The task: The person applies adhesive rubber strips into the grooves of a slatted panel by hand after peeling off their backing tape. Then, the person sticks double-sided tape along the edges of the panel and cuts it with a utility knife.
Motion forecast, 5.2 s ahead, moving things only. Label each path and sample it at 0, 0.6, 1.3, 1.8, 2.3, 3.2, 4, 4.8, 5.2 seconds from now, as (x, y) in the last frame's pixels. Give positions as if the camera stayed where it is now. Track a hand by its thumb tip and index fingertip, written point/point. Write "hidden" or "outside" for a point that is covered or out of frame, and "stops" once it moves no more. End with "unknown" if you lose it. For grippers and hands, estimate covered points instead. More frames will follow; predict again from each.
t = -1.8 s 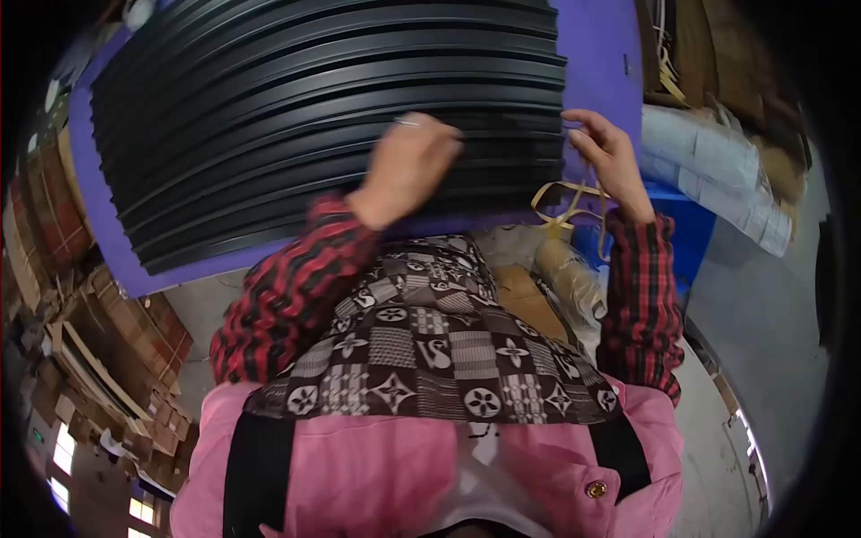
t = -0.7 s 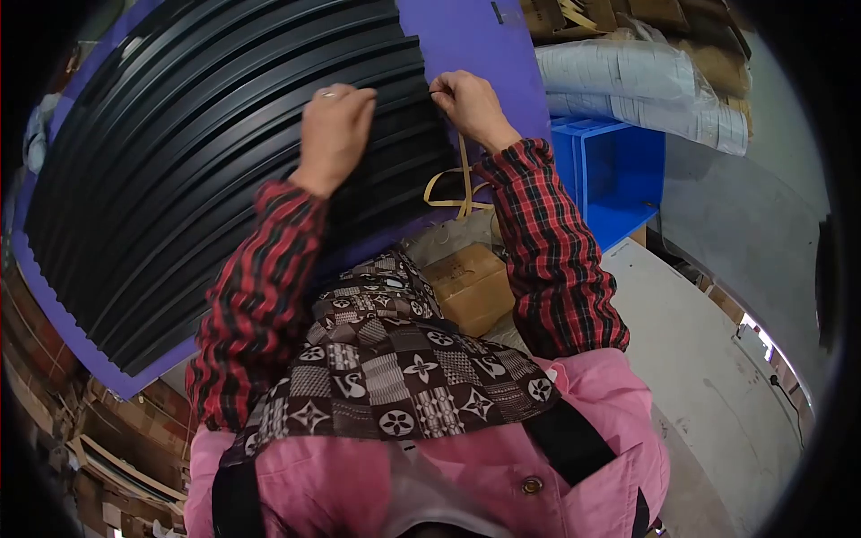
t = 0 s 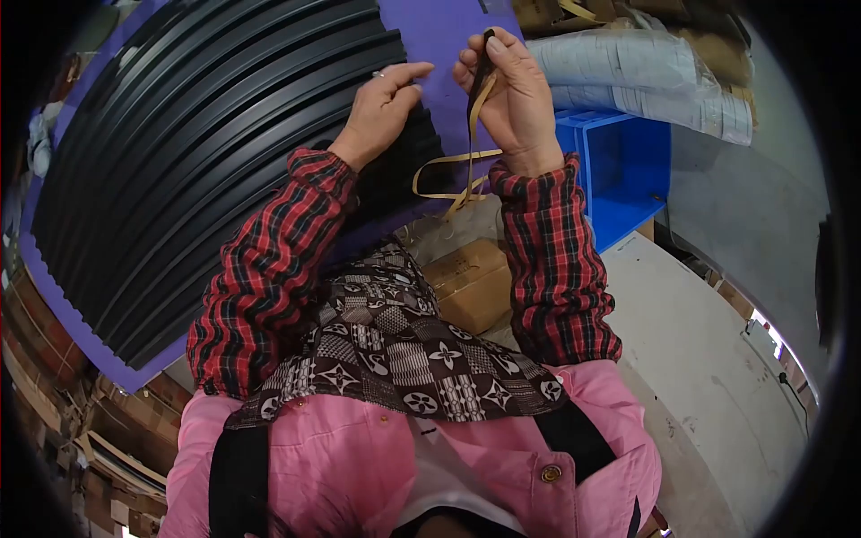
black adhesive rubber strip: (479, 78) (456, 112) (739, 374) (70, 270) (90, 313) (90, 305) (115, 269) (122, 265) (122, 272)
yellow backing tape: (464, 168) (440, 189) (301, 151) hidden hidden hidden hidden hidden hidden
left hand: (418, 80)/(427, 67) (440, 141)/(443, 131) (160, 207)/(169, 191) (81, 324)/(80, 316) (90, 316)/(91, 313) (89, 311)/(91, 308) (94, 308)/(95, 306) stops

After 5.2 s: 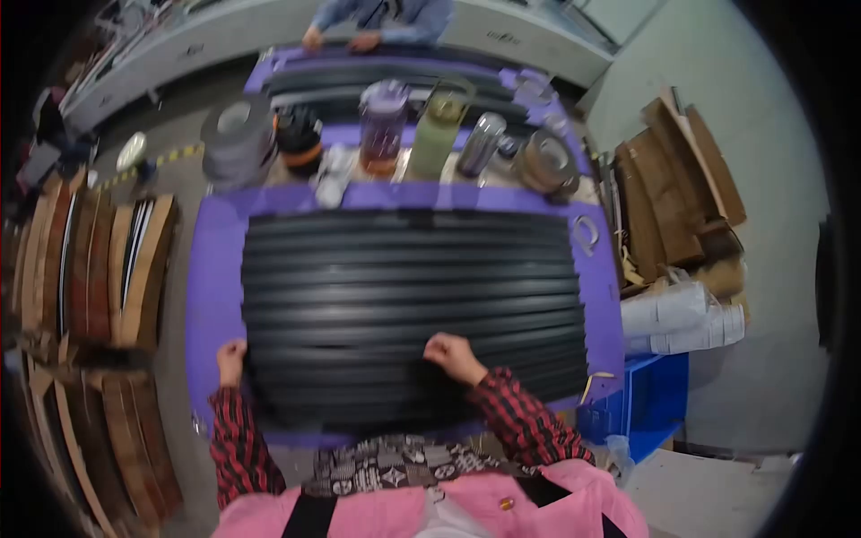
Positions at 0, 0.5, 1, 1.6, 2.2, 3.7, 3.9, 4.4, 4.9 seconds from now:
black adhesive rubber strip: (336, 350) (339, 346) (342, 342) (363, 333) (527, 349) (493, 324) (493, 323) (540, 308) (568, 313)
yellow backing tape: hidden (575, 381) (575, 381) (481, 374) (643, 359) (566, 380) (566, 380) (565, 381) (572, 377)
left hand: (243, 343)/(244, 341) (247, 342)/(247, 341) (243, 343)/(243, 341) (241, 343)/(241, 342) (591, 381)/(582, 353) (364, 332)/(358, 328) (363, 332)/(357, 328) (511, 306)/(510, 302) (564, 316)/(563, 313)
right hand: (427, 353)/(429, 350) (431, 342)/(437, 341) (428, 338)/(435, 339) (482, 321)/(482, 318) (724, 353)/(723, 350) (569, 317)/(570, 316) stops

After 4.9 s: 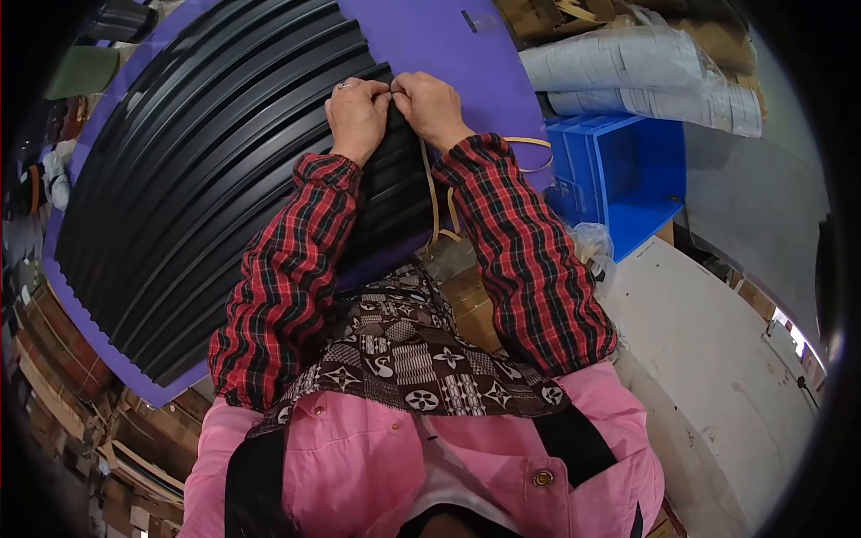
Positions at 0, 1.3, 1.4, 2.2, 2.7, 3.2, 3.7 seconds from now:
black adhesive rubber strip: (390, 89) (254, 436) (259, 443) (357, 446) hidden hidden hidden
yellow backing tape: (435, 202) (204, 507) (215, 520) (241, 479) (206, 495) (209, 521) outside
left hand: (385, 95)/(385, 90) (147, 510)/(146, 504) (134, 516)/(131, 508) (118, 473)/(121, 463) (178, 507)/(179, 500) (149, 459)/(148, 450) (108, 431)/(113, 418)
right hand: (396, 93)/(399, 85) (346, 381)/(338, 363) (355, 375)/(352, 360) (654, 289)/(656, 279) (487, 188)/(489, 138) (466, 193)/(475, 170) (474, 294)/(481, 285)

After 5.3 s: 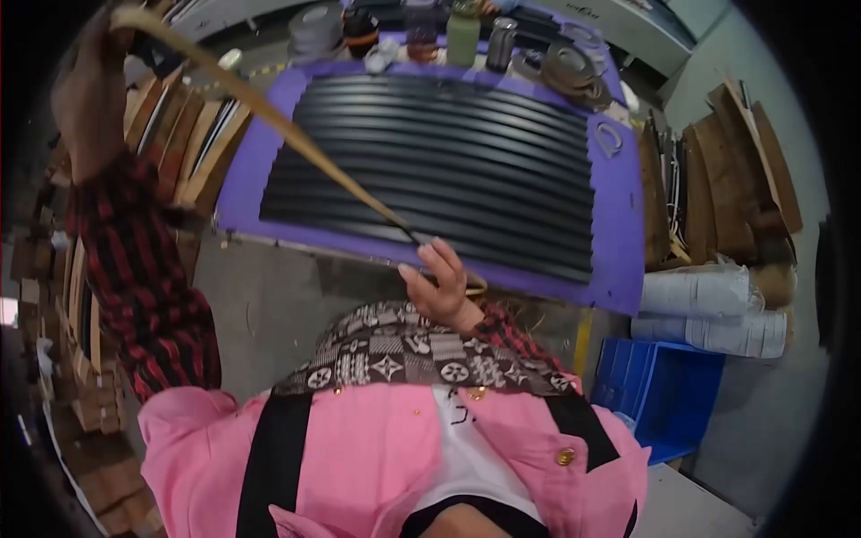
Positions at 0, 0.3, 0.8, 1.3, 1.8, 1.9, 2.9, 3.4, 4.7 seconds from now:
black adhesive rubber strip: (410, 234) (398, 211) (524, 331) (473, 251) (635, 336) (537, 284) (490, 221) (489, 239) (606, 199)
yellow backing tape: (276, 118) (318, 124) (344, 218) (477, 300) (476, 294) (469, 278) (448, 179) (452, 202) (486, 207)
right hand: (412, 277)/(402, 270) (403, 259)/(413, 230) (557, 330)/(555, 331) (484, 257)/(481, 256) (694, 344)/(692, 349) (664, 313)/(672, 309) (484, 195)/(475, 172) (479, 209)/(470, 201) (737, 198)/(739, 200)

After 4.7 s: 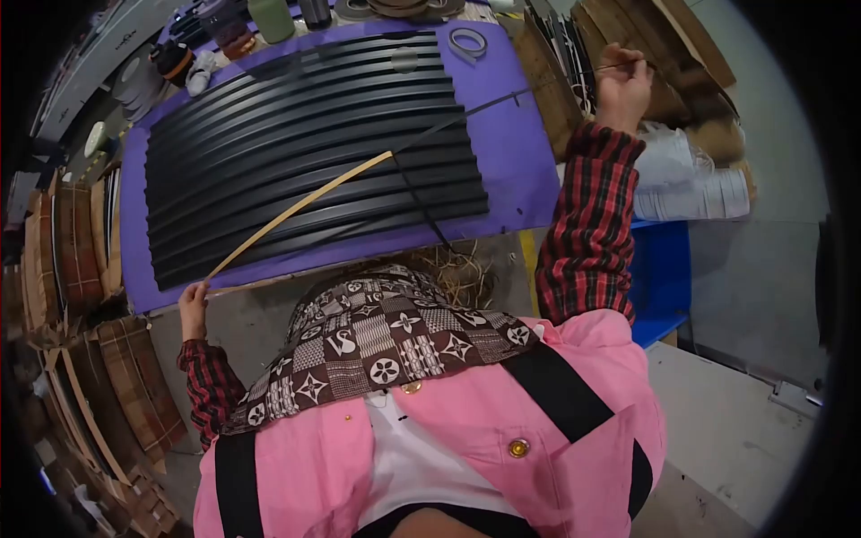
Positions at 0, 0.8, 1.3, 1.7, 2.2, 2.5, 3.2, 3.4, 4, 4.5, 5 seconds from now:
black adhesive rubber strip: (464, 116) (476, 114) (164, 181) (158, 202) (163, 202) (169, 200) (271, 164) (269, 167) (271, 167) (321, 180) (408, 135)
yellow backing tape: (296, 208) (443, 232) (443, 232) (443, 232) (443, 232) (443, 232) (443, 232) (397, 213) (398, 209) (476, 126) (618, 176)
left hand: (205, 284)/(209, 284) (175, 231)/(179, 230) (161, 207)/(158, 209) (160, 209)/(158, 210) (158, 207)/(160, 204) (163, 201)/(165, 204) (175, 205)/(178, 207) unknown

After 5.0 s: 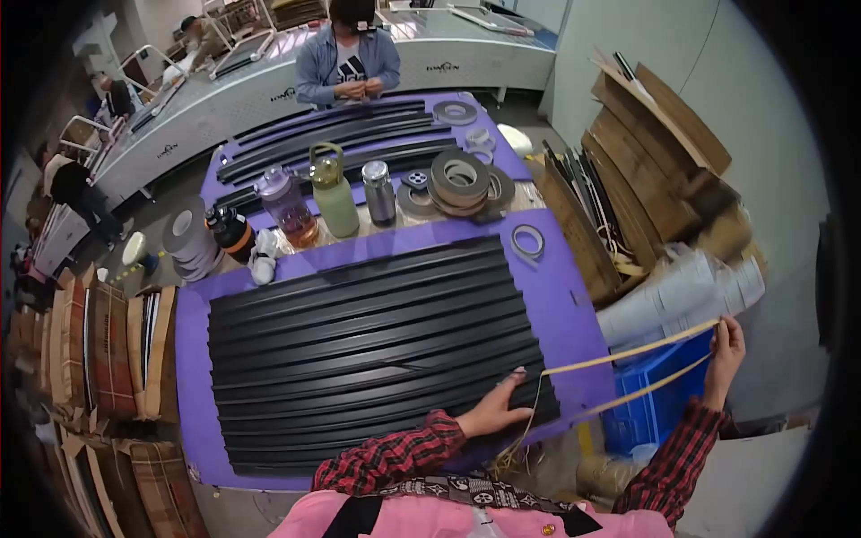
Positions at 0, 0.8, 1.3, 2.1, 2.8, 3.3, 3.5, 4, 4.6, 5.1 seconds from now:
black adhesive rubber strip: (430, 369) (457, 354) (453, 346) (501, 320) (523, 323) (505, 308) (524, 310) (634, 327) (320, 332) (217, 372)
yellow backing tape: (632, 352) (553, 410) (551, 391) (551, 387) (547, 383) (531, 374) (539, 400) (497, 335) (340, 447) hidden
left hand: (524, 411)/(519, 374) (492, 383)/(490, 377) (353, 366)/(349, 364) (464, 328)/(465, 324) (525, 326)/(524, 326) (490, 334)/(492, 341) (492, 343)/(494, 344) (431, 332)/(433, 334) (299, 413)/(304, 403) (215, 376)/(216, 376)
right hand: (723, 323)/(720, 317) (514, 349)/(511, 346) (532, 324)/(534, 321) (530, 325)/(531, 320) (525, 320)/(527, 316) (527, 284)/(528, 278) (560, 275)/(560, 269) (714, 324)/(714, 321) (292, 240)/(304, 212) (219, 374)/(220, 373)

